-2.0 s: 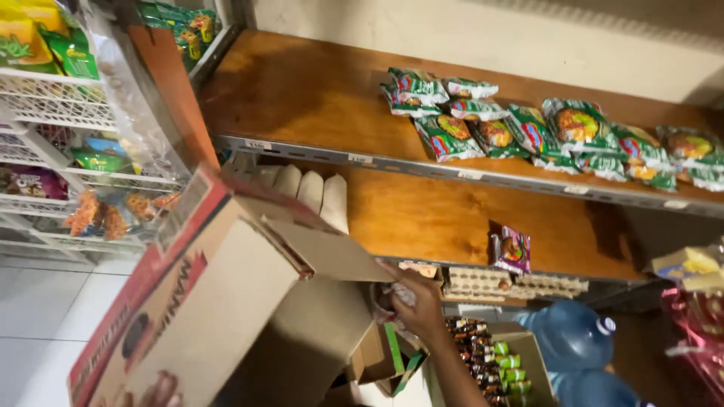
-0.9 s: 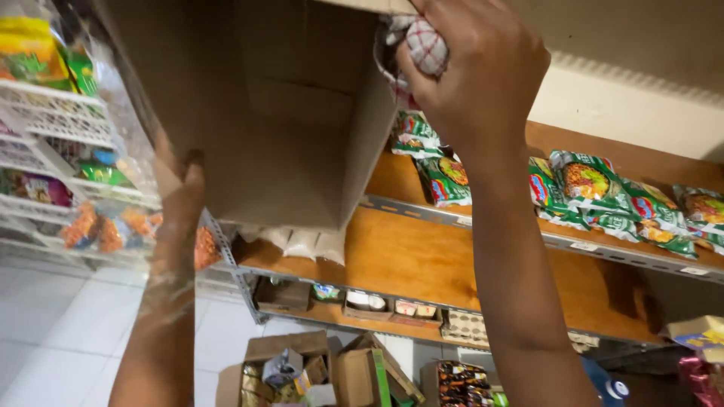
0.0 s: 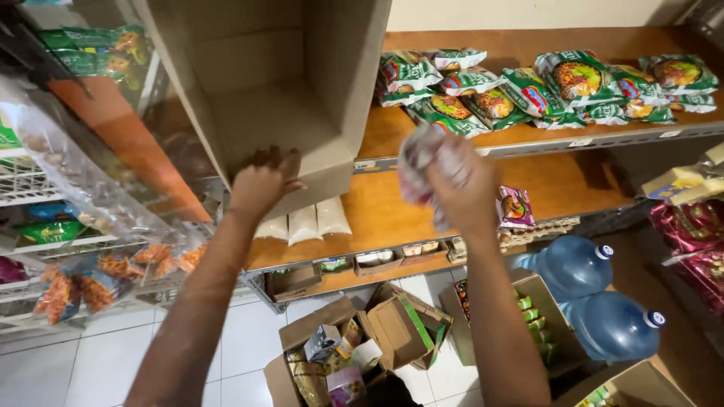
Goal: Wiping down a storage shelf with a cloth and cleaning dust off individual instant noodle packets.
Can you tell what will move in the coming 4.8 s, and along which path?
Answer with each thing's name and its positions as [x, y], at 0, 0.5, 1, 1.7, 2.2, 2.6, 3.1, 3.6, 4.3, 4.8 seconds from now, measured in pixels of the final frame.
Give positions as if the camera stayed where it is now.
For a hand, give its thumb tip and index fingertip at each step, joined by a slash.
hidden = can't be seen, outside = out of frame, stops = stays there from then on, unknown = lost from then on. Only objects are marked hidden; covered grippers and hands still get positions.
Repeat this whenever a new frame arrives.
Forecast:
empty cardboard box: [266, 90] [251, 74] [257, 72] [257, 80] [233, 82] [225, 77] [240, 79] [263, 91] stops
red and white checked cloth: [432, 167] [354, 171] [371, 128] [381, 139] [348, 131] [343, 130] [387, 237] [388, 214] [421, 206] [421, 206]
green instant noodle packet: [446, 114] [446, 114] [446, 114] [446, 114] [446, 114] [446, 114] [446, 114] [446, 114] [454, 105] [453, 127]
left hand: [304, 188]/[293, 151] [267, 207]/[264, 157] [277, 167]/[267, 128] [272, 172]/[284, 141] [272, 169]/[279, 140] [274, 168]/[277, 139] [322, 177]/[309, 143] [380, 245]/[380, 225] [443, 151]/[448, 122] [420, 164]/[439, 140]
right hand: [426, 163]/[431, 143] [338, 151]/[372, 152] [354, 87]/[358, 87] [359, 109]/[391, 107] [339, 99]/[351, 101] [333, 110]/[350, 106] [391, 233]/[387, 225] [375, 211]/[378, 196] [453, 204]/[447, 198] [480, 169]/[475, 155]

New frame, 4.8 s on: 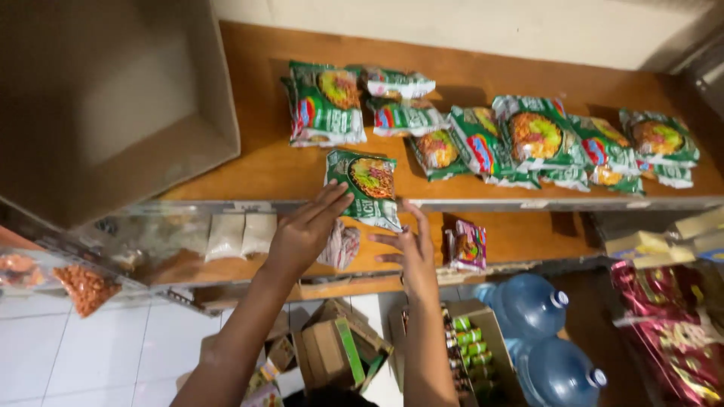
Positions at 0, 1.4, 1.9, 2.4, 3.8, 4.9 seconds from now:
red and white checked cloth: [340, 245] [335, 237] [302, 256] [256, 317] [298, 268] [272, 301]
green instant noodle packet: [364, 188] [260, 272] [229, 298] [202, 306] [265, 276] [243, 269]
left hand: [327, 218]/[350, 197] [276, 284]/[248, 276] [246, 303]/[213, 304] [217, 312]/[243, 287] [266, 296]/[246, 276] [244, 306]/[227, 274]
right hand: [403, 231]/[405, 207] [357, 232]/[361, 220] [326, 236]/[298, 219] [302, 358]/[274, 374] [308, 271]/[289, 246] [271, 354]/[255, 301]

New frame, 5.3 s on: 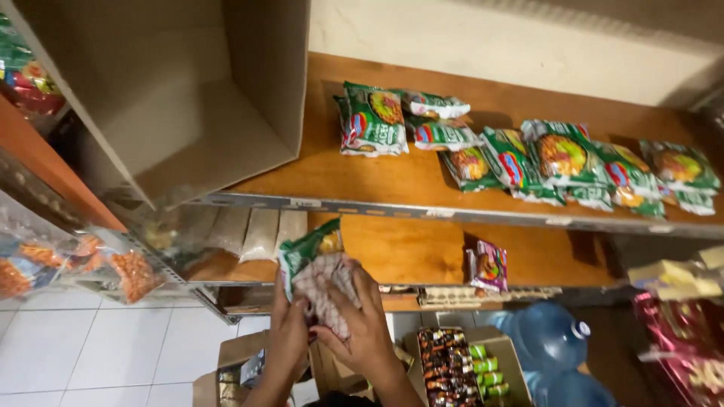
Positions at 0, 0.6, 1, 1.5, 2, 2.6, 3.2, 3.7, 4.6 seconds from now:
red and white checked cloth: [326, 292] [309, 325] [322, 299] [335, 287] [344, 328] [376, 311] [374, 352] [428, 353] [560, 233]
green instant noodle packet: [310, 258] [292, 281] [300, 311] [312, 298] [302, 278] [306, 292] [332, 310] [430, 288] [533, 202]
stack of green instant noodle packets: [371, 120] [371, 120] [371, 120] [371, 120] [371, 120] [371, 120] [371, 120] [371, 120] [400, 121]
left hand: [303, 291]/[290, 267] [276, 302]/[278, 279] [275, 314]/[279, 287] [273, 300]/[292, 283] [267, 283]/[285, 266] [267, 287]/[286, 272] [292, 293]/[309, 285] [403, 281]/[395, 243] [399, 132]/[386, 107]
right hand: [317, 324]/[328, 275] [296, 358]/[313, 311] [319, 329]/[321, 289] [326, 327]/[316, 296] [343, 360]/[323, 327] [360, 334]/[354, 311] [368, 340]/[371, 307] [436, 325]/[437, 303] [537, 232]/[550, 213]

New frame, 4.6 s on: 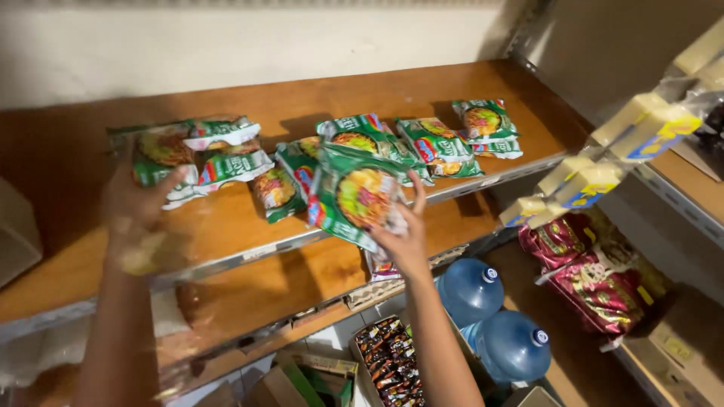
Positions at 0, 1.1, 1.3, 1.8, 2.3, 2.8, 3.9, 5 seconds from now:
empty cardboard box: [16, 232] [16, 232] [16, 232] outside [114, 137] [143, 148] stops
red and white checked cloth: [391, 220] [390, 187] [396, 211] [404, 262] [401, 317] [333, 345] [317, 293] [292, 357]
green instant noodle packet: [358, 198] [381, 151] [384, 175] [395, 221] [391, 270] [273, 349] [293, 315] [286, 302]
stack of green instant noodle packets: [161, 161] [254, 105] stops
left hand: [184, 167]/[159, 141] [246, 121]/[204, 88] [169, 148]/[113, 116] [30, 227]/outside [25, 223]/outside [248, 381]/[234, 315] [280, 306]/[287, 285] [258, 312]/[267, 295]
right hand: [371, 227]/[377, 203] [376, 178]/[393, 161] [378, 202]/[401, 187] [387, 253]/[406, 236] [385, 306]/[400, 286] [313, 362]/[311, 324] [309, 314]/[322, 286] [278, 391]/[277, 355]

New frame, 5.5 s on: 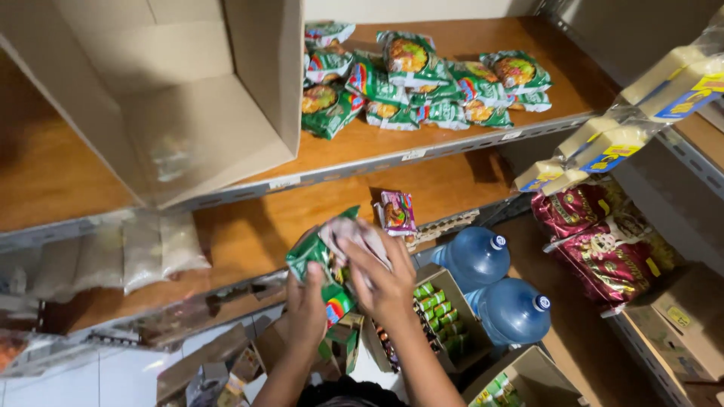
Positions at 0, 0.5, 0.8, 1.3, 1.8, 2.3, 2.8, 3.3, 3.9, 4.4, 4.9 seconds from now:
red and white checked cloth: [355, 246] [373, 278] [353, 281] [398, 295] [410, 309] [443, 276] [444, 278] [432, 278] [413, 334] [410, 331] [390, 288]
green instant noodle packet: [325, 268] [303, 267] [340, 265] [356, 253] [361, 261] [402, 300] [401, 287] [392, 281] [370, 284] [359, 293] [350, 258]
left hand: [306, 265]/[311, 242] [252, 267]/[277, 231] [300, 264]/[325, 230] [309, 257]/[320, 223] [318, 261]/[327, 228] [385, 280]/[405, 264] [379, 271]/[398, 250] [363, 263]/[383, 244] [370, 258]/[355, 229] [341, 237]/[326, 220] [348, 255]/[337, 226]
right hand: [345, 267]/[339, 254] [361, 303]/[362, 293] [341, 298]/[347, 277] [385, 306]/[395, 298] [398, 321]/[404, 310] [429, 296]/[430, 279] [420, 295]/[426, 278] [418, 294]/[421, 277] [391, 325]/[387, 295] [392, 325]/[388, 300] [383, 317]/[385, 288]

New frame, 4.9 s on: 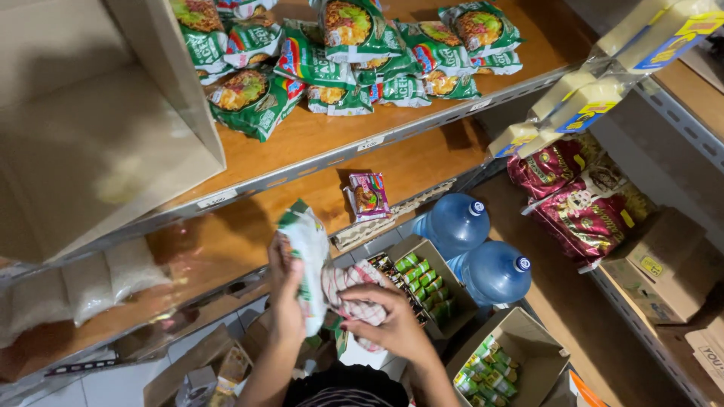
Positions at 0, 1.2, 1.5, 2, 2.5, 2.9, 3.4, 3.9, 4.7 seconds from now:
red and white checked cloth: [353, 294] [238, 346] [228, 271] [259, 344] [243, 379] [258, 285] [271, 349] [299, 332] [289, 352]
green instant noodle packet: [305, 266] [202, 300] [256, 299] [207, 291] [226, 287] [290, 301] [269, 293] [256, 298] [263, 287]
left hand: [300, 265]/[290, 229] [158, 329]/[210, 288] [214, 309]/[250, 284] [151, 311]/[189, 267] [166, 310]/[222, 264] [261, 307]/[290, 288] [224, 313]/[283, 299] [207, 311]/[249, 278] [202, 306]/[258, 269]
right hand: [346, 326]/[347, 294] [250, 365]/[223, 369] [243, 294]/[207, 291] [271, 361]/[247, 358] [253, 390]/[231, 388] [262, 314]/[241, 299] [283, 379]/[255, 365] [309, 361]/[286, 343] [302, 380]/[266, 362]

